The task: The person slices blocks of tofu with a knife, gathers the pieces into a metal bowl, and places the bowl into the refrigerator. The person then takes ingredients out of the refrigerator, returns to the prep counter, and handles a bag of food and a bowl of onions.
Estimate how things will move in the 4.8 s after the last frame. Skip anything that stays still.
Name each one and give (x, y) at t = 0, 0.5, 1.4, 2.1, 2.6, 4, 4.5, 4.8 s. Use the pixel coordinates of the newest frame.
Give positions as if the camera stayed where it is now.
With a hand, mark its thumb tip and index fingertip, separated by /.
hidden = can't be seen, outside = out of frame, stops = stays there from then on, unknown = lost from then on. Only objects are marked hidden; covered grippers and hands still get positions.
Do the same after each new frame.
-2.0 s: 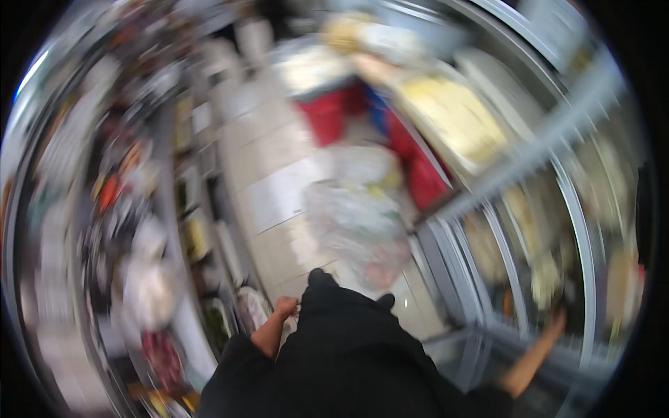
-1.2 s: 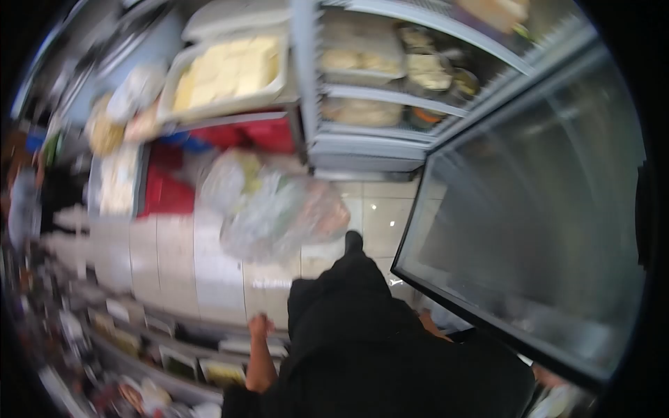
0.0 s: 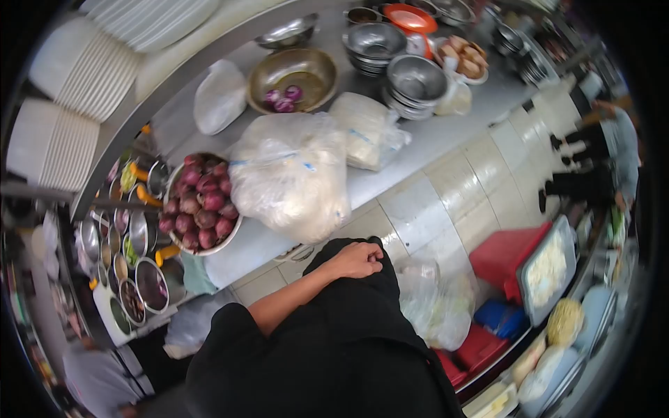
small teal cleaning cloth: (197, 274) (197, 274) (197, 274) (197, 274) (197, 274) (192, 270) (194, 291) (322, 206)
left hand: (378, 267)/(378, 257) (321, 262)/(314, 259) (321, 267)/(318, 269) (363, 247)/(362, 252) (374, 295)/(370, 290) (210, 274)/(197, 280) (173, 303)/(166, 302) (294, 198)/(282, 189)
right hand: (418, 316)/(414, 315) (425, 211)/(429, 206) (442, 173)/(452, 163) (438, 142)/(440, 128) (448, 134)/(449, 127) (369, 172)/(367, 164) (438, 145)/(439, 136) (457, 125)/(456, 120)

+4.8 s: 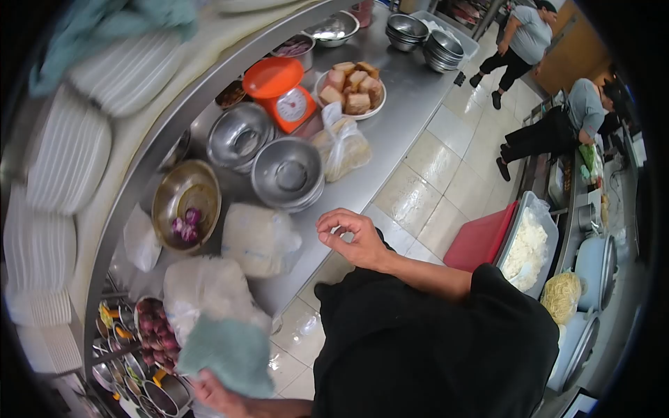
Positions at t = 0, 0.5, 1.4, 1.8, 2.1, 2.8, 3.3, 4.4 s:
small teal cleaning cloth: (228, 355) (434, 78) (370, 63) (415, 90) (404, 78) hidden hidden hidden
left hand: (199, 370)/(193, 359) (419, 68)/(415, 68) (398, 272)/(397, 279) (408, 295)/(413, 297) (412, 306)/(415, 306) (433, 309)/(435, 304) (429, 318)/(430, 313) (407, 344)/(410, 338)
right hand: (325, 237)/(323, 230) (479, 104)/(476, 103) (357, 71)/(353, 56) (401, 83)/(409, 74) (395, 84)/(398, 73) (380, 245)/(360, 238) (379, 247)/(368, 242) (318, 309)/(318, 302)

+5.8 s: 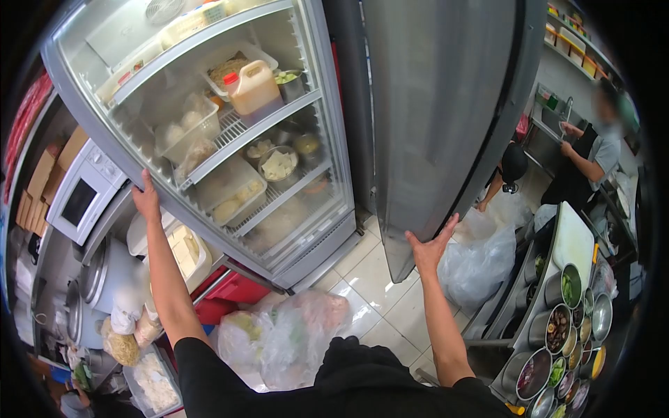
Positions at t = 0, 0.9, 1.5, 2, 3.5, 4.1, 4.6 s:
glass refrigerator door: (230, 136) (116, 215) (432, 146) (450, 160) (400, 123) stops
gray steel refrigerator door: (444, 125) (464, 106) hidden hidden hidden hidden hidden
left hand: (147, 168)/(141, 179) (185, 239)/(166, 238) (319, 307)/(305, 287) (297, 251)/(283, 238) (262, 151)/(261, 149) (267, 147)/(264, 146) (317, 150)/(312, 130)
right hand: (412, 232)/(459, 214) (443, 221)/(478, 211) (371, 302)/(388, 293) (414, 290)/(436, 273) (346, 213)/(351, 212) (351, 215)/(354, 215) (359, 232)/(363, 233)

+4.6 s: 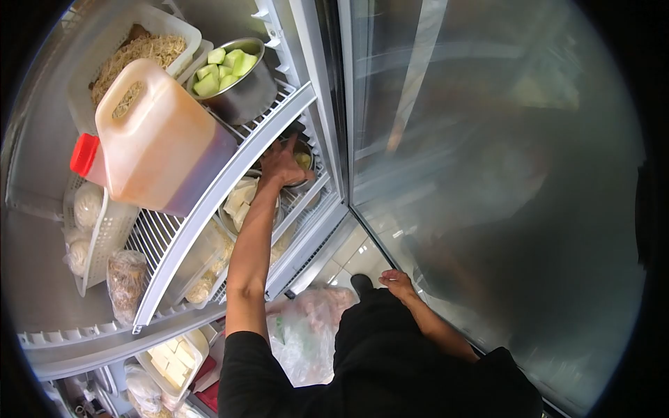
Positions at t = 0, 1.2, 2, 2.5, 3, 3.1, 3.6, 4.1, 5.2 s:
small metal cup of yellow pieces: (298, 163) (296, 159) (284, 149) (295, 160) (286, 170) (286, 170) (286, 170) hidden hidden
left hand: (310, 177)/(294, 135) (308, 165)/(284, 134) (297, 146)/(284, 145) (312, 165)/(284, 132) (328, 275)/(302, 255) (339, 325)/(324, 312) outside outside outside
right hand: (378, 280)/(382, 276) (333, 227)/(342, 214) (309, 192)/(322, 176) (395, 302)/(404, 300) (369, 298)/(373, 300) (351, 305)/(357, 306) (318, 377)/(323, 374) (323, 373)/(327, 371) (306, 383)/(304, 368)

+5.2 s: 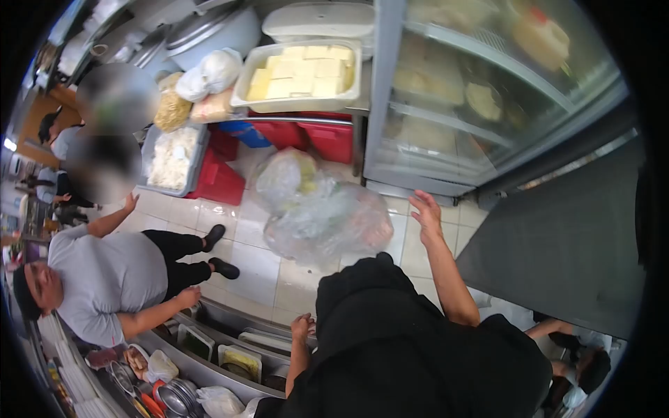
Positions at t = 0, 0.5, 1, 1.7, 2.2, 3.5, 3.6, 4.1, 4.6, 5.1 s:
left hand: (309, 314)/(311, 315) (330, 334)/(332, 335) (304, 335)/(301, 332) outside outside outside outside outside outside (295, 415)/outside
right hand: (411, 199)/(416, 192) (429, 124)/(432, 113) (323, 279)/(321, 268) (246, 376)/(242, 371) outside outside outside outside outside outside

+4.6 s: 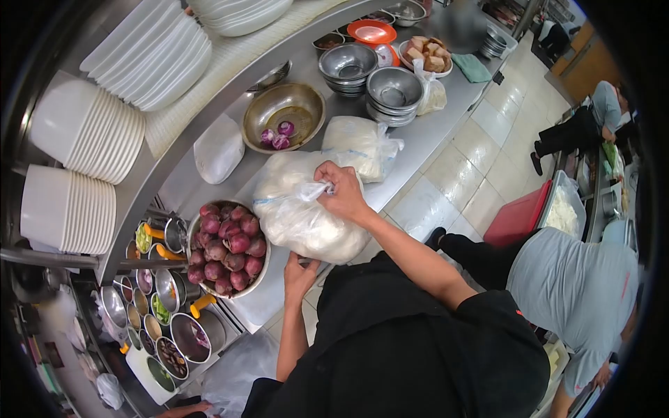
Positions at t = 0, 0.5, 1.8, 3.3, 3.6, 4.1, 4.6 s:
left hand: (319, 257)/(304, 248) (319, 257)/(298, 245) (313, 253)/(300, 244) (316, 269)/(309, 270) (331, 272)/(321, 273) (302, 306)/(291, 310) (219, 346)/(217, 346)
right hand: (321, 193)/(321, 178) (330, 191)/(324, 176) (326, 190)/(323, 173) (401, 174)/(407, 173) (392, 165)/(397, 155) (364, 148)/(364, 142) (325, 170)/(325, 157)

